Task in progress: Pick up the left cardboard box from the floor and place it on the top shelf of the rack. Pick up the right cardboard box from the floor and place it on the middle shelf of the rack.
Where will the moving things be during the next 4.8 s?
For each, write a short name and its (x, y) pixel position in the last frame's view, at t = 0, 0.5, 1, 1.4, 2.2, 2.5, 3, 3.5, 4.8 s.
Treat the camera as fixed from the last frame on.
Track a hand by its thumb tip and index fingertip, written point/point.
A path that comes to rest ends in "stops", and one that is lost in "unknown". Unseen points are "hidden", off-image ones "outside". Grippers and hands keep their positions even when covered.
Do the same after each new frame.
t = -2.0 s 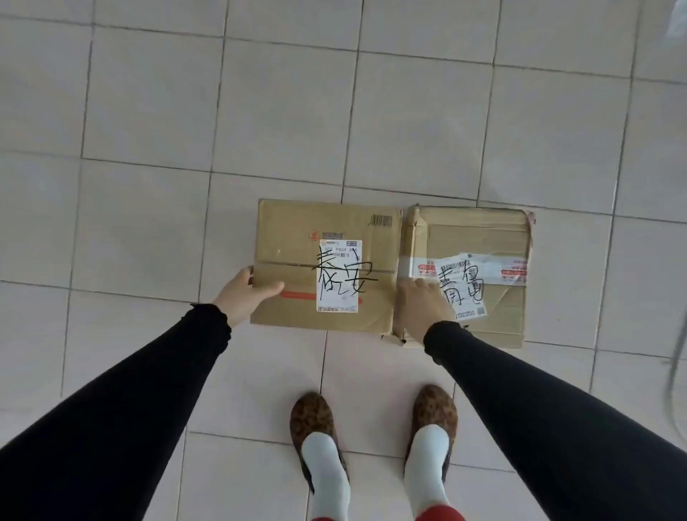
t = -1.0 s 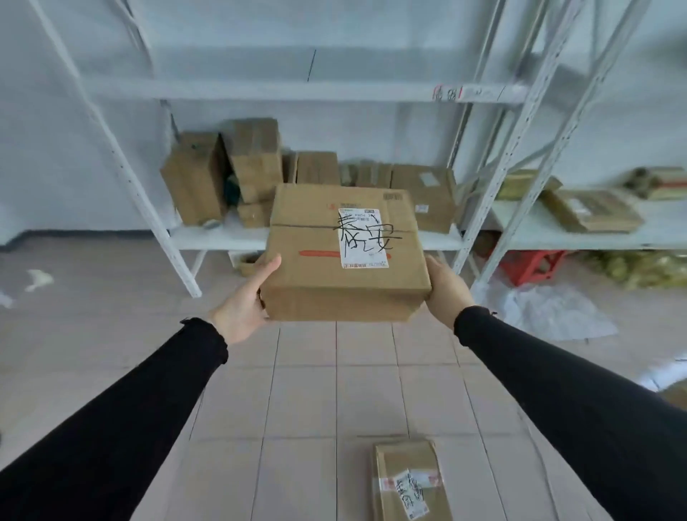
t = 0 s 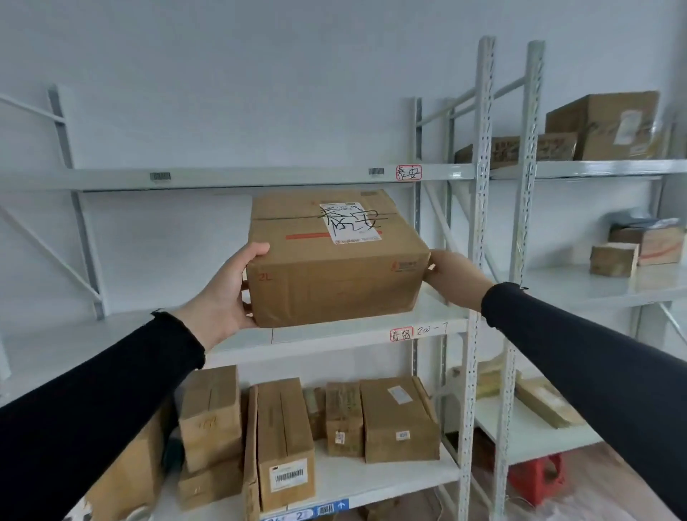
cardboard box with red stripe and white label: (335, 258) (353, 180) (365, 134) (370, 128) (381, 141) (379, 143) (373, 145) (374, 147) hidden
left hand: (270, 247)/(275, 257) (307, 166)/(308, 176) (329, 117)/(328, 129) (339, 112)/(340, 125) (352, 143)/(340, 118) (349, 149)/(338, 124) (341, 156)/(332, 131) (335, 156)/(332, 151) (271, 494)/(270, 468)
right hand: (422, 266)/(416, 272) (434, 208)/(428, 203) (430, 172)/(427, 169) (421, 159)/(422, 152) (418, 153)/(425, 158) (412, 156)/(418, 164) (407, 160)/(414, 163) (410, 153)/(407, 150) (358, 495)/(362, 476)

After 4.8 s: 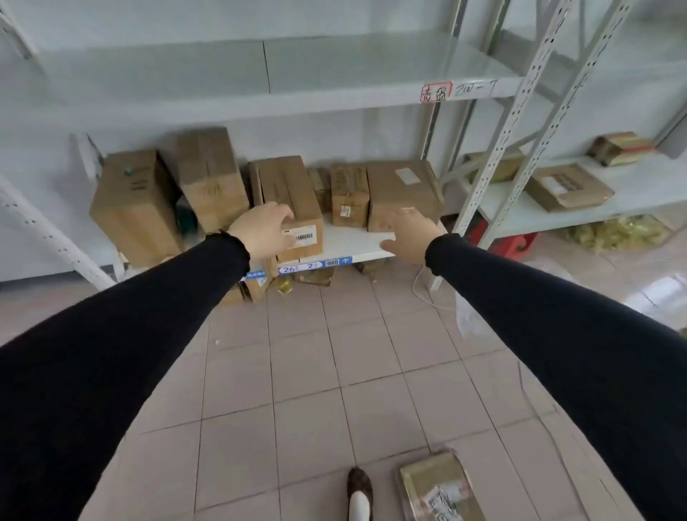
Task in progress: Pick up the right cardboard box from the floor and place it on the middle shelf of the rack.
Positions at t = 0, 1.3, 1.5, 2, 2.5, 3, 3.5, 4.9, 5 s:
worn cardboard box with white and red tape: (439, 491) (439, 491) (439, 491) (440, 502) (454, 495) (460, 333) (466, 171) (392, 55) (390, 54)
left hand: (295, 237)/(290, 217) outside outside outside outside (456, 391)/(421, 379) (480, 203)/(421, 201) (369, 43)/(366, 62) (365, 43)/(368, 58)
right hand: (383, 242)/(385, 229) outside outside outside/(486, 516) outside/(506, 518) (576, 374)/(552, 362) (594, 204)/(574, 196) (455, 62)/(452, 61) (452, 62)/(450, 61)

